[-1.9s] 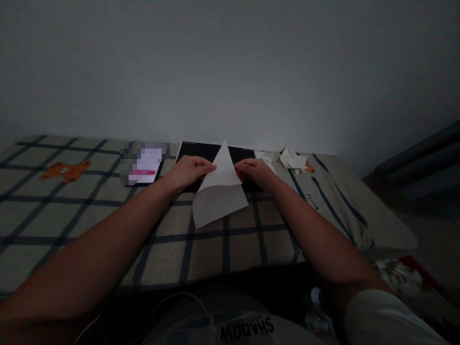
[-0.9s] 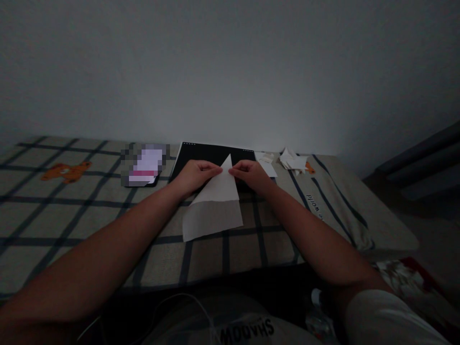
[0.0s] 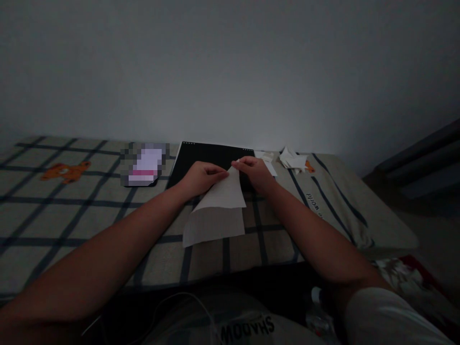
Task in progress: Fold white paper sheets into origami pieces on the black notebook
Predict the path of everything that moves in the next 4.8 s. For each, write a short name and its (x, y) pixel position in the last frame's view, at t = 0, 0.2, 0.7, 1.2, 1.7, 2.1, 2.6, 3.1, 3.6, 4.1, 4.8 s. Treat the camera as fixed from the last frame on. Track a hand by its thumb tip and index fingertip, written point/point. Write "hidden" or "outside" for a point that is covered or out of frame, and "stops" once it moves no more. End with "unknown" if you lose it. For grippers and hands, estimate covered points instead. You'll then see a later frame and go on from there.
white paper sheet: (218, 206) (217, 207) (221, 192) (220, 186) (220, 183) (223, 179) (222, 178) (224, 176) (226, 173) (228, 170) (230, 170)
left hand: (228, 175)/(228, 177) (228, 176)/(227, 178) (220, 166)/(219, 167) (216, 165)/(215, 167) (216, 167)/(211, 169) (216, 168)/(213, 171) (216, 167)/(210, 170) (216, 169)/(213, 171) (215, 169)/(214, 172) (214, 170)/(216, 173) (214, 177)/(215, 177)
right hand: (232, 164)/(234, 168) (236, 158)/(233, 168) (231, 169)/(232, 172) (231, 171)/(231, 174) (232, 171)/(231, 173) (236, 167)/(235, 173) (234, 170)/(233, 173) (236, 168)/(235, 173) (239, 164)/(238, 168) (242, 162)/(240, 164) (243, 160)/(242, 163)

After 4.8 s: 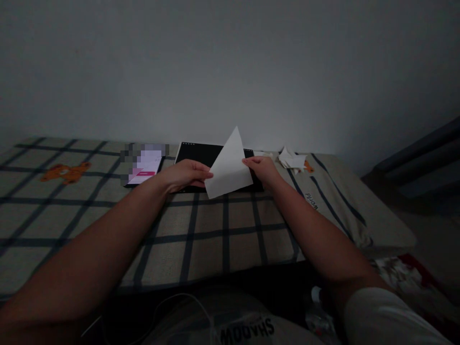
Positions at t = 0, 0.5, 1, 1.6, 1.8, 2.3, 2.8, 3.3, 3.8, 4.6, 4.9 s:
white paper sheet: (229, 170) (225, 170) (226, 167) (222, 173) (222, 173) (221, 174) (222, 177) (221, 173) stops
left hand: (213, 177)/(214, 177) (207, 169)/(209, 167) (222, 177)/(223, 165) (224, 185)/(221, 176) (225, 186)/(219, 170) (226, 185)/(217, 166) (228, 186)/(224, 168) (228, 182)/(216, 168) (227, 184)/(209, 165) (225, 183)/(221, 167) (227, 184)/(212, 165)
right hand: (242, 160)/(241, 163) (240, 165)/(240, 169) (233, 172)/(236, 176) (233, 175)/(229, 170) (234, 175)/(231, 172) (231, 178)/(223, 169) (231, 179)/(220, 169) (232, 177)/(230, 170) (234, 175)/(242, 175) (233, 178)/(225, 168) (237, 174)/(235, 171)

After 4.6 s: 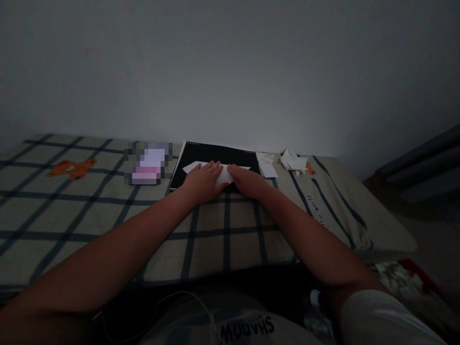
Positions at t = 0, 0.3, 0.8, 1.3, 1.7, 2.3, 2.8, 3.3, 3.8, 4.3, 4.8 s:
white paper sheet: (224, 174) (222, 173) (226, 173) (225, 173) (223, 173) (226, 172) (217, 149) (225, 156) (230, 163) (236, 171) (232, 172)
left hand: (227, 183)/(223, 167) (228, 184)/(214, 165) (227, 184)/(226, 170) (228, 184)/(221, 168) (227, 185)/(215, 165) (227, 185)/(223, 172) (212, 148)/(216, 148) (214, 156)/(219, 157) (210, 155)/(210, 159) (205, 158)/(211, 156) (214, 163)/(212, 148)
right hand: (235, 178)/(227, 169) (238, 174)/(237, 171) (241, 172)/(238, 170) (240, 171)/(238, 173) (246, 170)/(245, 173) (241, 171)/(238, 163) (233, 172)/(225, 170) (241, 158)/(242, 154) (243, 162)/(244, 162) (248, 161)/(246, 158) (244, 162)/(250, 163)

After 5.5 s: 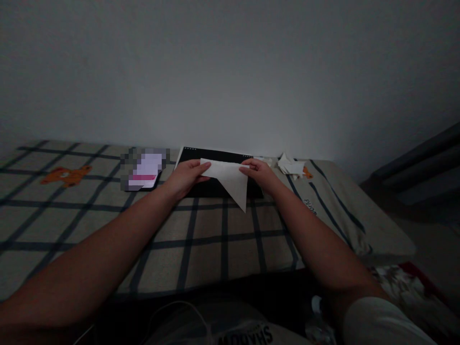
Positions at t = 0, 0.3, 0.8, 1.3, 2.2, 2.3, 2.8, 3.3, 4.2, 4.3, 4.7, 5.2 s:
white paper sheet: (229, 177) (228, 178) (228, 185) (231, 196) (232, 201) (232, 201) (230, 200) (233, 202) (227, 194) (227, 193) (226, 190) (224, 185)
left hand: (212, 164)/(212, 166) (212, 164)/(212, 164) (214, 167)/(215, 167) (221, 175)/(223, 176) (222, 173)/(220, 176) (222, 172)/(220, 177) (224, 175)/(221, 176) (225, 177)/(222, 179) (222, 170)/(219, 172) (222, 173)/(218, 173) (219, 170)/(216, 171) (214, 166)/(211, 167)
right hand: (239, 169)/(240, 168) (239, 170)/(239, 171) (238, 176)/(239, 179) (231, 180)/(231, 183) (227, 180)/(228, 184) (227, 180)/(228, 184) (227, 179)/(229, 185) (226, 179)/(226, 183) (228, 183)/(228, 185) (228, 183)/(228, 184) (230, 183)/(232, 185) (236, 180)/(238, 183)

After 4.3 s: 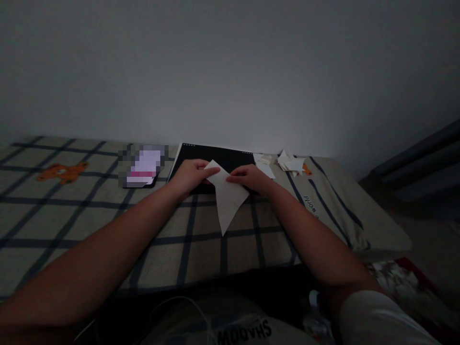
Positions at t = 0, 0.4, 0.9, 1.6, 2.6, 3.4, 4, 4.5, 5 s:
white paper sheet: (226, 190) (225, 187) (223, 182) (227, 188) (225, 185) (228, 180) (231, 181) (234, 190) (231, 186)
left hand: (221, 169)/(217, 170) (218, 167)/(215, 168) (212, 163)/(209, 164) (218, 167)/(213, 169) (212, 165)/(210, 164) (207, 163)/(205, 164) (214, 173)/(213, 173) (221, 178)/(220, 179) (219, 174)/(218, 174)
right hand: (227, 180)/(227, 181) (229, 179)/(231, 182) (235, 177)/(237, 180) (231, 175)/(231, 178) (235, 177)/(235, 180) (243, 169)/(244, 173) (242, 168)/(241, 171) (229, 177)/(229, 178) (235, 173)/(234, 175)

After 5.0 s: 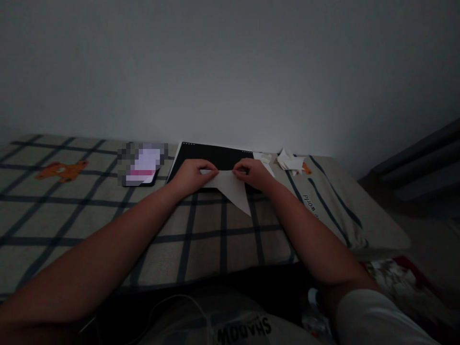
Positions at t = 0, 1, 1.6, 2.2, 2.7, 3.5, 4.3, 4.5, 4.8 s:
left hand: (219, 173)/(217, 173) (221, 173)/(222, 174) (213, 174)/(213, 174) (217, 174)/(217, 174) (221, 176)/(219, 177) (214, 171)/(214, 171) (208, 170)/(209, 171) (207, 167)/(207, 169) (204, 165)/(209, 166)
right hand: (235, 172)/(234, 174) (228, 173)/(229, 174) (239, 168)/(239, 171) (232, 172)/(232, 173) (227, 176)/(228, 175) (242, 167)/(242, 170) (242, 165)/(243, 169) stops

